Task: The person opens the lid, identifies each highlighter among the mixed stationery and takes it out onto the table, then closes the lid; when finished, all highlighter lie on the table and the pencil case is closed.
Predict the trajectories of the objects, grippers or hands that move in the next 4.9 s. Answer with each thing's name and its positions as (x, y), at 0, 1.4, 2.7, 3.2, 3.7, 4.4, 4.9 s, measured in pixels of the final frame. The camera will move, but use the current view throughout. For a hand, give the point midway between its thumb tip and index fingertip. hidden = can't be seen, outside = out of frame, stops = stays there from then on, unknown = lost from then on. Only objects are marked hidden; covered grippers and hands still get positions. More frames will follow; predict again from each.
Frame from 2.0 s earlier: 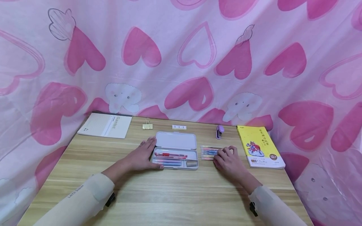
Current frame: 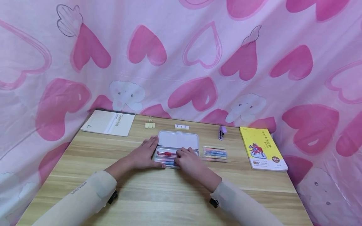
blue-gray highlighter: (170, 163) (178, 158) (214, 163) stops
right hand: (177, 165) (180, 160) (222, 166) (222, 167) (222, 167) (221, 164) (194, 156)

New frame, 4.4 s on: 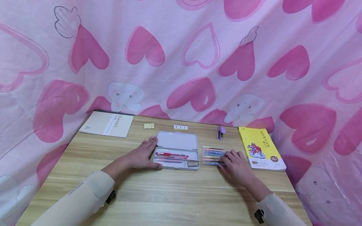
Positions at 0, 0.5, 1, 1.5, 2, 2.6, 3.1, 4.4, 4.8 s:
lilac highlighter: (170, 161) (170, 161) (170, 161) (168, 161) (167, 161) (174, 158) (188, 159) (214, 167) (213, 166)
right hand: (220, 164) (193, 156) (171, 164) (169, 165) (167, 164) (174, 159) (189, 161) (215, 170) (215, 170)

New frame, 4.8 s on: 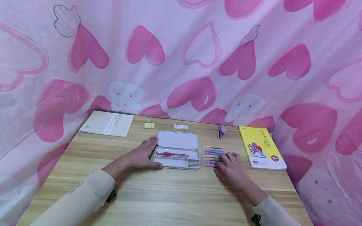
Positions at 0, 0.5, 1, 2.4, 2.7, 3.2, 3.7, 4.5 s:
right hand: (216, 170) (215, 167) (201, 148) (188, 136) (188, 136) (189, 137) (188, 138) (189, 133)

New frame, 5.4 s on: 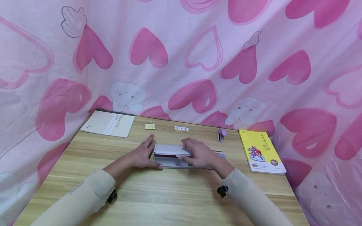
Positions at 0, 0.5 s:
left hand: (158, 153) (166, 150)
right hand: (181, 154) (174, 161)

